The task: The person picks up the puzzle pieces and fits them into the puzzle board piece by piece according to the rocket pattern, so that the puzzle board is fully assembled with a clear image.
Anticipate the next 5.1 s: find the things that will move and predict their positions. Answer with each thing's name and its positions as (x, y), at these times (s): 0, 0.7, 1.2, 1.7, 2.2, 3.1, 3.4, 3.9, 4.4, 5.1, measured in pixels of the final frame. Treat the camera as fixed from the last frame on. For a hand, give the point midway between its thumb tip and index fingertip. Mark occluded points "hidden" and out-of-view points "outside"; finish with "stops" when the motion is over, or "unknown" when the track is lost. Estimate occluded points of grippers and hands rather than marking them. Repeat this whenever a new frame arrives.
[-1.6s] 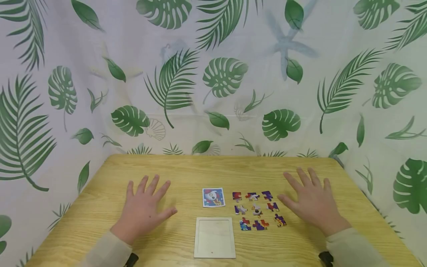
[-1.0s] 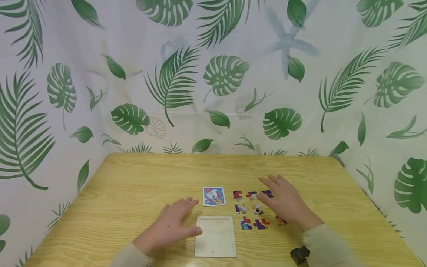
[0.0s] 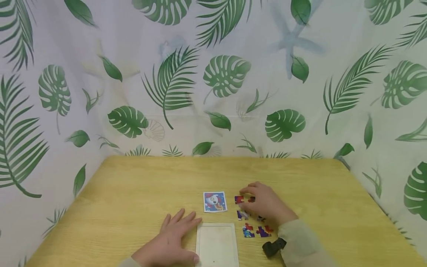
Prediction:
red and purple corner puzzle piece: (239, 200) (239, 199) (239, 199) (238, 200) (238, 200) (235, 204) (236, 202) (237, 201) (236, 201) (211, 228)
right hand: (244, 193) (243, 193) (243, 193) (243, 196) (243, 196) (239, 199) (243, 198) (245, 198) (243, 198) (221, 221)

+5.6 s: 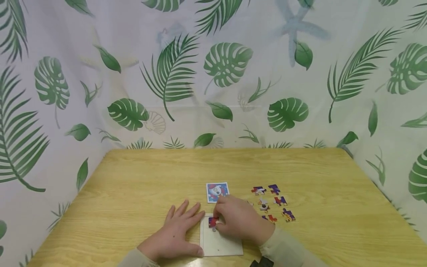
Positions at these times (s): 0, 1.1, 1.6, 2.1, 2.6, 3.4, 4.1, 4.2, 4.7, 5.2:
right hand: (222, 215) (219, 214) (219, 216) (220, 213) (221, 212) (260, 186) (264, 184) stops

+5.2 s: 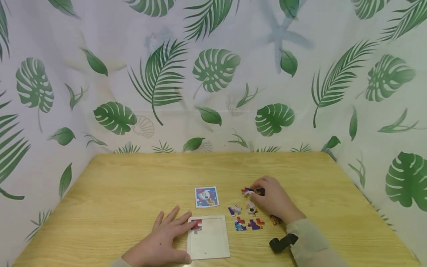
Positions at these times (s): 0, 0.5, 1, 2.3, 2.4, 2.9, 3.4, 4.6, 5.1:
purple and white puzzle piece with red tab: (248, 191) (235, 199) (219, 213) (207, 222) stops
right hand: (254, 187) (241, 195) (227, 208) (215, 217) (215, 217) (214, 219) (220, 212) (265, 186) (266, 185)

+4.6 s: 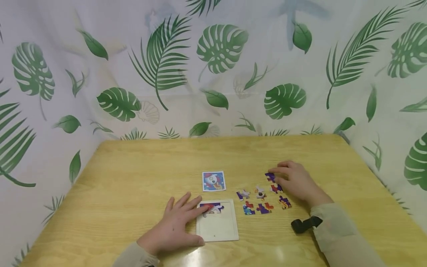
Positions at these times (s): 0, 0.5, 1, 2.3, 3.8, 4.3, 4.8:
dark purple corner puzzle piece: (271, 177) (273, 176) (273, 176) (265, 176) (225, 208) stops
right hand: (274, 170) (275, 170) (276, 171) (267, 174) (231, 201) stops

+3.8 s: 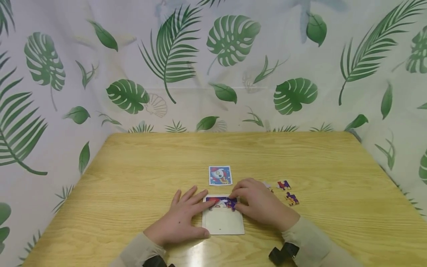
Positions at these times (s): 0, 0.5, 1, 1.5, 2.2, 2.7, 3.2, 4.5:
right hand: (237, 196) (238, 196) (238, 196) (239, 195) (244, 188) (258, 180) (255, 183) (257, 183)

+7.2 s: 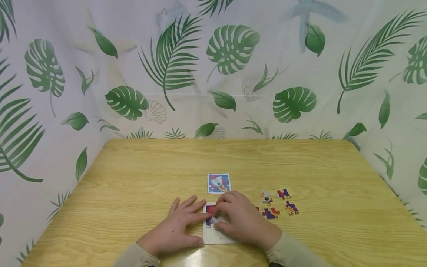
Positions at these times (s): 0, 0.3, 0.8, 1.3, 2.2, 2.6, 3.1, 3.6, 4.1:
right hand: (220, 214) (230, 202) (261, 185) (270, 188) stops

